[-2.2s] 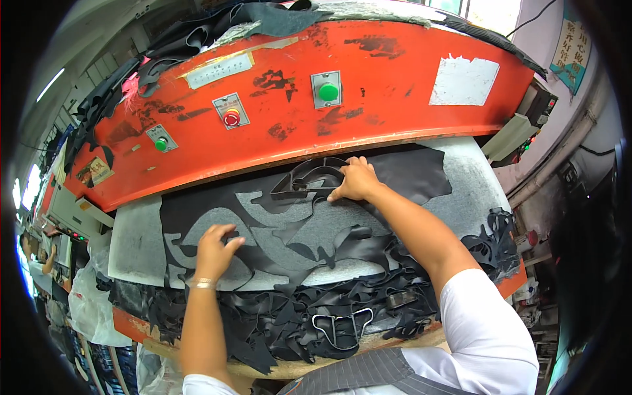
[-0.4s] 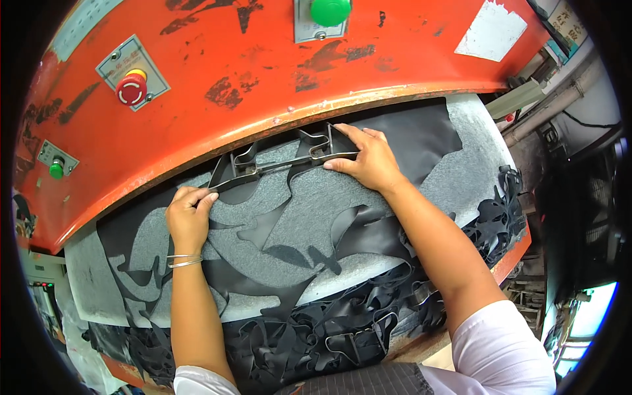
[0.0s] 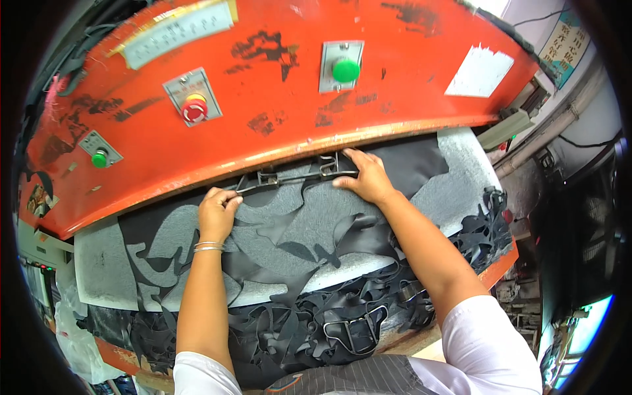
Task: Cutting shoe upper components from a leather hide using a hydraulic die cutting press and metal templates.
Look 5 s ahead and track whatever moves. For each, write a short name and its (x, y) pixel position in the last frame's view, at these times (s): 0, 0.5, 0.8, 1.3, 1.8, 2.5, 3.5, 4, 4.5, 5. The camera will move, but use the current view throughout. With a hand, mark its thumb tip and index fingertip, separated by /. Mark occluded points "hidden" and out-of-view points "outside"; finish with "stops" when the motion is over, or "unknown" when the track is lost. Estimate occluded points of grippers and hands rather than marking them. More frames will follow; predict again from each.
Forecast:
large curved steel cutting die: (291, 172) hidden hidden hidden (298, 179) (283, 333) (405, 168) (397, 172) (395, 171) (402, 178)
left hand: (239, 202)/(235, 195) (93, 212)/(105, 219) (236, 325)/(224, 336) (318, 381)/(314, 379) (301, 364)/(296, 356) (217, 324)/(277, 319) (365, 199)/(357, 187) (361, 199)/(353, 187) (364, 195)/(354, 183) (113, 248)/(89, 249)
right hand: (335, 183)/(346, 150) (361, 125)/(375, 121) (379, 156)/(390, 152) (236, 366)/(234, 354) (280, 198)/(282, 184) (329, 354)/(316, 351) (411, 201)/(401, 175) (409, 199)/(417, 178) (410, 198)/(418, 176) (392, 211)/(409, 162)

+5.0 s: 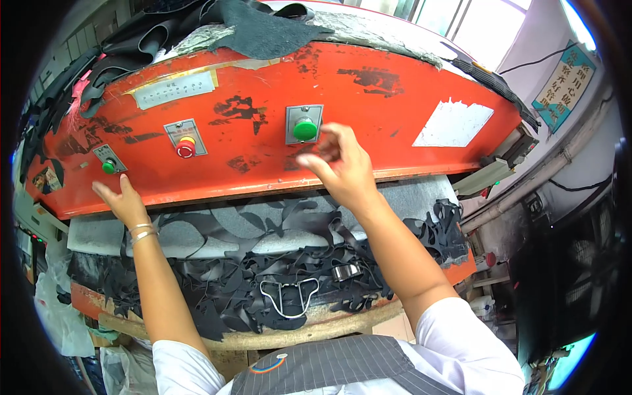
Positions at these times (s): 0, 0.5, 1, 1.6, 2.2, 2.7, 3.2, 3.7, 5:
large curved steel cutting die: (347, 171) (350, 175) (353, 181) (341, 164) (447, 151) (381, 194) (390, 228) (460, 237) (319, 307)
stack of curved black leather cutouts: (202, 311) (202, 311) (202, 311) (202, 311) (202, 311) (202, 311) (202, 311) (197, 319) (172, 388)
single curved black leather cutout: hidden hidden hidden hidden hidden hidden (375, 250) (186, 300) hidden
left hand: (121, 174)/(102, 171) (262, 325)/(260, 324) (273, 325)/(265, 328) (328, 199)/(324, 188) (327, 203)/(324, 189) (395, 206)/(383, 197) (367, 246)/(376, 242) (211, 304)/(188, 300) outside
right hand: (303, 161)/(321, 133) (332, 327)/(337, 308) (345, 327)/(343, 312) (335, 189)/(339, 183) (447, 168)/(449, 165) (394, 240)/(398, 209) (408, 283)/(398, 263) (457, 283)/(457, 265) (356, 363)/(341, 342)

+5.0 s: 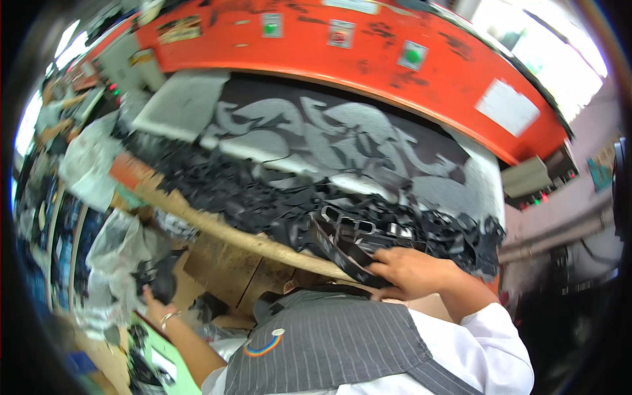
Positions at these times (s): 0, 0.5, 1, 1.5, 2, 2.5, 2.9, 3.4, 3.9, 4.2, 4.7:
large curved steel cutting die: (357, 242) (252, 180) (235, 182) stops
small oval steel cutting die: (400, 232) (397, 228) (395, 223) (393, 219) (413, 197) (380, 160) (383, 158) (384, 162) (384, 165) (384, 167) (366, 133)
stack of curved black leather cutouts: (158, 276) (248, 355) hidden hidden hidden hidden hidden hidden hidden hidden hidden
left hand: (142, 283)/(149, 286) (233, 371)/(237, 366) outside (364, 169)/(365, 165) (362, 163)/(365, 149) (359, 163)/(366, 152) (298, 93)/(299, 94) (223, 101)/(216, 116) (219, 212)/(214, 205) (218, 216)/(212, 207) (229, 154)/(229, 150)
right hand: (377, 299)/(372, 273) (261, 211)/(260, 191) (324, 175)/(322, 165) (393, 230)/(397, 216) (403, 206)/(413, 191) (374, 174)/(382, 153) (384, 168)/(407, 147) (423, 144)/(435, 141) (389, 170)/(405, 171) (384, 172)/(405, 169) (365, 148)/(378, 147)

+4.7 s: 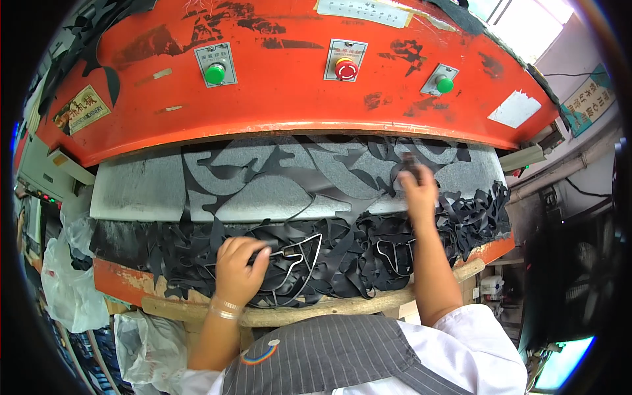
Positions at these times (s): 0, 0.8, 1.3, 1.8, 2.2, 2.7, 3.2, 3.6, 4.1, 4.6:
small oval steel cutting die: (410, 168) (315, 183) (312, 181) (310, 180) (308, 179) (382, 172) (387, 221) (437, 250) (425, 260) (425, 260)
black leather hide: (316, 176) (316, 176) (316, 176) (316, 176) (316, 176) (311, 153) (323, 137) (319, 138) (307, 130) (336, 124)
left hand: (267, 253)/(263, 248) (269, 204)/(265, 204) (302, 226)/(286, 235) (323, 317)/(315, 313) (322, 325)/(319, 316) (221, 197)/(208, 190) (183, 228)/(174, 227) (148, 256)/(144, 257) (354, 213)/(350, 183) (396, 233)/(387, 221)
right hand: (400, 176)/(409, 168) (365, 158)/(386, 138) (497, 127)/(511, 131) (383, 177)/(398, 160) (302, 190)/(323, 175) (375, 180)/(391, 169) (378, 235)/(392, 226) (438, 258)/(446, 245) (438, 135)/(448, 141) (438, 139)/(444, 132)

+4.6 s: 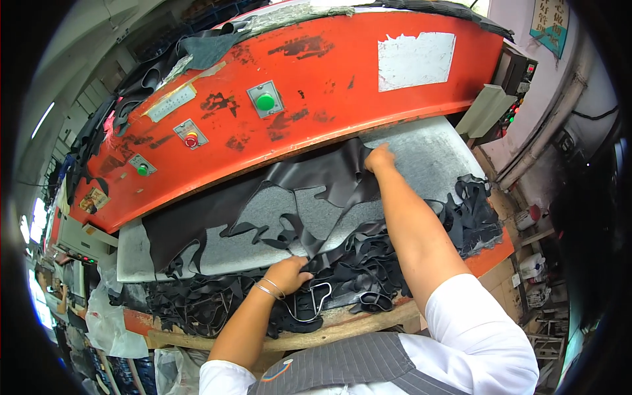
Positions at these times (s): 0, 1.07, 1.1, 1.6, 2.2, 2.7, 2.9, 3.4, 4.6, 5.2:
large curved steel cutting die: (209, 314) (209, 314) (209, 314) (209, 314) (215, 308) (178, 315) (160, 261) (186, 240) (189, 243) (176, 246)
black leather hide: (272, 183) (276, 201) (272, 204) (242, 224) (199, 229) (150, 241) stops
left hand: (310, 277)/(303, 266) (298, 270)/(287, 247) (300, 282)/(291, 257) (162, 267)/(163, 269) (177, 230)/(175, 234) (188, 305)/(185, 293) (182, 313)/(182, 299) (176, 254)/(171, 248) (172, 247)/(168, 241) (164, 249)/(160, 243)
right hand: (373, 162)/(384, 150) (386, 208)/(384, 187) (392, 206)/(392, 185) (278, 333)/(270, 319) (216, 337)/(218, 318) (173, 318)/(190, 315) (158, 283)/(167, 262) (187, 265)/(187, 247) (208, 257)/(205, 247) (193, 257)/(196, 231)

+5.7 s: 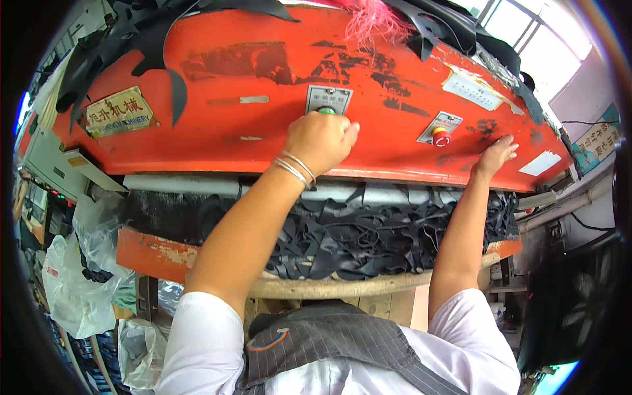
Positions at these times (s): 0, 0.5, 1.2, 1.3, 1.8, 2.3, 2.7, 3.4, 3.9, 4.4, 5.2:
large curved steel cutting die: hidden hidden (283, 178) (289, 183) (316, 151) (317, 157) (319, 161) (315, 162) (319, 161) (318, 161) hidden
left hand: (354, 126)/(336, 139) (280, 285)/(274, 285) (263, 213)/(261, 206) (265, 211)/(262, 196) (259, 206)/(256, 193) (272, 178)/(268, 167) (269, 178)/(265, 172) (265, 181)/(266, 175) (265, 184)/(263, 176) (267, 180)/(265, 173) (340, 127)/(326, 135)
right hand: (511, 138)/(514, 147) (335, 302)/(336, 281) (260, 185)/(250, 183) (257, 182)/(254, 181) (338, 115)/(340, 113) (346, 146)/(349, 142) (357, 173)/(358, 150) (359, 174)/(358, 152) (362, 172)/(361, 149) (360, 172)/(360, 151) (497, 139)/(504, 149)

